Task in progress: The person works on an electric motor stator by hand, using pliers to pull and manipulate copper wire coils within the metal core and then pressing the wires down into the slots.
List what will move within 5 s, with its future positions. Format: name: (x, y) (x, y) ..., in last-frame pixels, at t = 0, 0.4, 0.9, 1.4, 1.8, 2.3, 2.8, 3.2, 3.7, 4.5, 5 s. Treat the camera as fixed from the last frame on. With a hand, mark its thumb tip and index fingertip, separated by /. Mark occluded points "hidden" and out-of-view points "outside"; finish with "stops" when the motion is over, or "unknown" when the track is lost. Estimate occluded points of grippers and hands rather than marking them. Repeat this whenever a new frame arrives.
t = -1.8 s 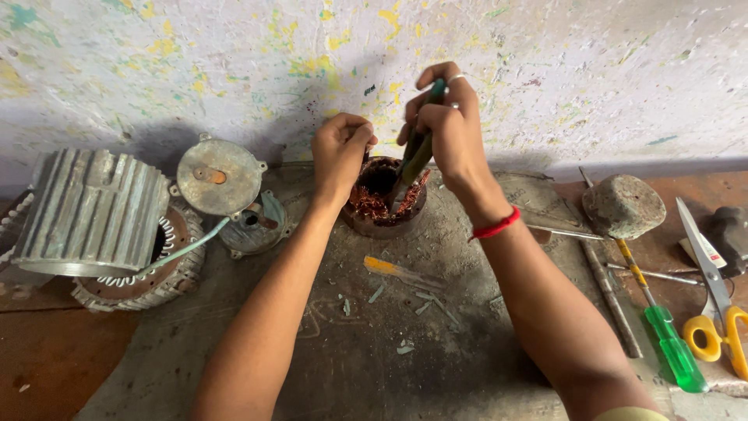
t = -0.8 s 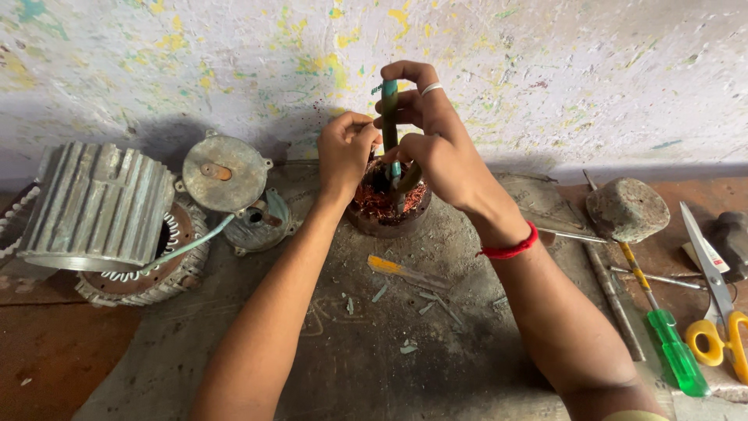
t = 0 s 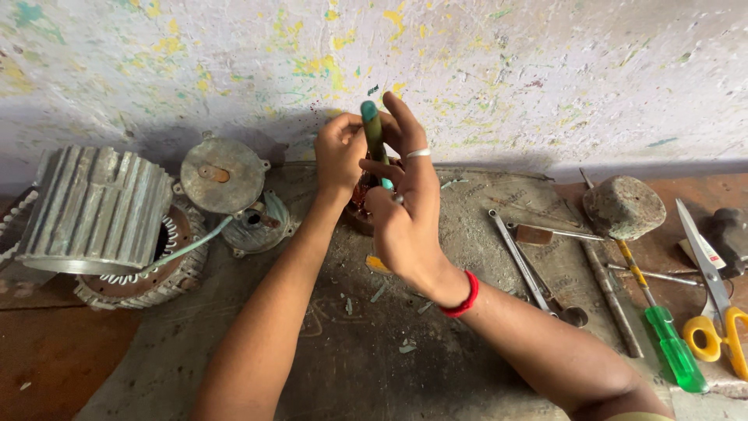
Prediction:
motor stator with copper windings: (362, 201) (397, 194) (373, 199) (381, 202) (378, 202) (378, 201) (382, 199) (387, 198) (386, 198) (390, 189) (385, 200)
green-handled cutting pliers: (379, 158) (366, 218) (398, 190) (409, 165) (406, 187) (417, 172) (416, 156) (417, 149) (404, 150) (372, 255) (423, 159)
right hand: (386, 198)/(394, 100) (361, 255)/(367, 187) (397, 215)/(411, 143) (419, 169)/(413, 119) (396, 216)/(425, 145) (417, 187)/(411, 147) (431, 119)/(429, 95) (432, 126)/(415, 77) (420, 135)/(403, 75) (364, 249)/(363, 235) (439, 110)/(444, 107)

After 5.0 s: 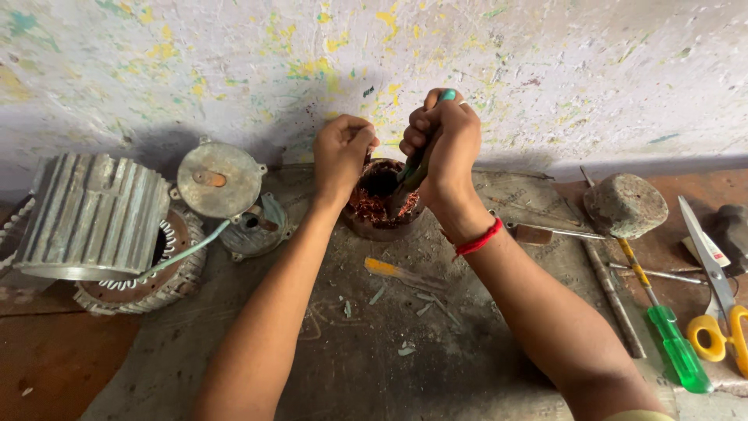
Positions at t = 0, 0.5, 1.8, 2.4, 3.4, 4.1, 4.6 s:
green-handled cutting pliers: (418, 160) (357, 239) (398, 157) (410, 135) (407, 144) (391, 156) (392, 155)
right hand: (434, 111)/(438, 108) (354, 246)/(350, 230) (416, 144)/(387, 109) (436, 145)/(410, 40) (422, 142)/(426, 45) (410, 172)/(374, 72) (403, 157)/(395, 67)

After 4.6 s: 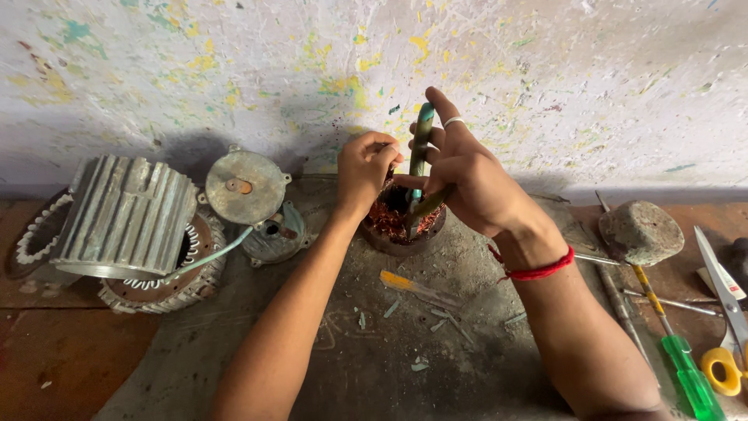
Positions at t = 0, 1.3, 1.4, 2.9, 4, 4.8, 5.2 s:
green-handled cutting pliers: (422, 175) (425, 191) (425, 193) (495, 132) (470, 256) (486, 296) (486, 296)
left hand: (395, 147)/(398, 145) (395, 150)/(399, 148) (393, 149)/(397, 147) (379, 136)/(375, 124) (377, 170)/(373, 161) (365, 184)/(358, 193) (368, 183)/(360, 193)
right hand: (435, 178)/(429, 90) (447, 187)/(415, 164) (452, 193)/(422, 175) (524, 124)/(522, 51) (448, 238)/(429, 243) (437, 180)/(432, 173) (430, 182)/(428, 182)

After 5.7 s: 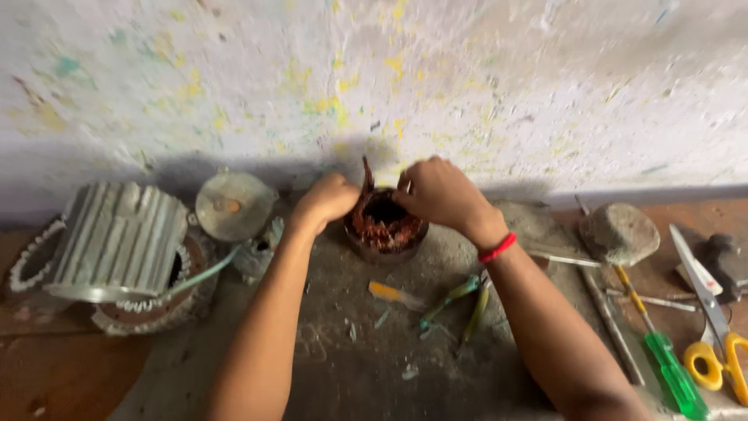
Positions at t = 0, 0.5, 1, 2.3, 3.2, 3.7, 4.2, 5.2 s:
left hand: (354, 196)/(348, 206) (351, 202)/(339, 208) (346, 204)/(337, 207) (357, 200)/(354, 202) (367, 190)/(339, 211) (397, 182)/(360, 195) (405, 181)/(388, 153) (406, 181)/(402, 168)
right hand: (396, 202)/(401, 199) (398, 199)/(405, 197) (398, 198)/(404, 196) (397, 200)/(401, 192) (411, 200)/(412, 196) (420, 194)/(403, 183) (457, 176)/(451, 167) (432, 203)/(433, 203)

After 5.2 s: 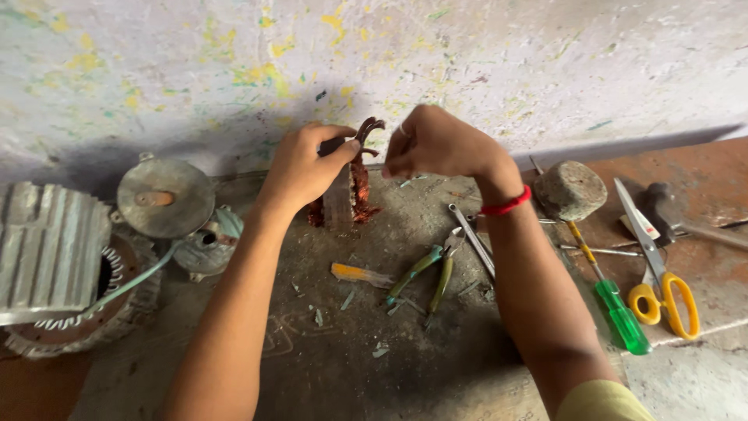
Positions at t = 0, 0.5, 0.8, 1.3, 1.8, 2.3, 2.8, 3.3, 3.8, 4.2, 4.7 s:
yellow utility knife: (361, 276) hidden hidden hidden (342, 112) (345, 127) (338, 140) (333, 141) (331, 143) (332, 144) (338, 153)
left hand: (357, 147)/(352, 133) (340, 136)/(337, 128) (343, 138)/(338, 130) (345, 138)/(341, 129) (319, 118)/(326, 122) (320, 124)/(325, 135) (317, 122)/(321, 139) stops
right hand: (387, 169)/(387, 169) (338, 276)/(343, 272) (337, 276)/(341, 275) (338, 250)/(353, 255) (352, 124)/(374, 133) (365, 135)/(369, 123) (345, 163)/(343, 151) (348, 185)/(333, 159) (346, 187)/(331, 162) (348, 191)/(331, 161) (355, 197)/(354, 179)

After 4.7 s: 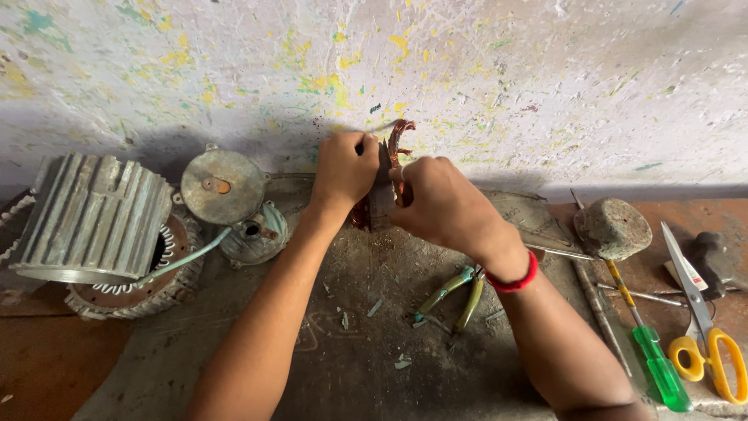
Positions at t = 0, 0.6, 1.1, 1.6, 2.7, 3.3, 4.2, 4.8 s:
yellow utility knife: (387, 163) (387, 149) (388, 140) (387, 140) (386, 143) (385, 144) (387, 162) (385, 153)
right hand: (399, 206)/(399, 189) (398, 190)/(393, 161) (399, 180)/(396, 163) (402, 176)/(401, 174) (396, 179)/(397, 179) (402, 181)/(402, 184) (404, 193)/(408, 197) (396, 189)/(403, 188)

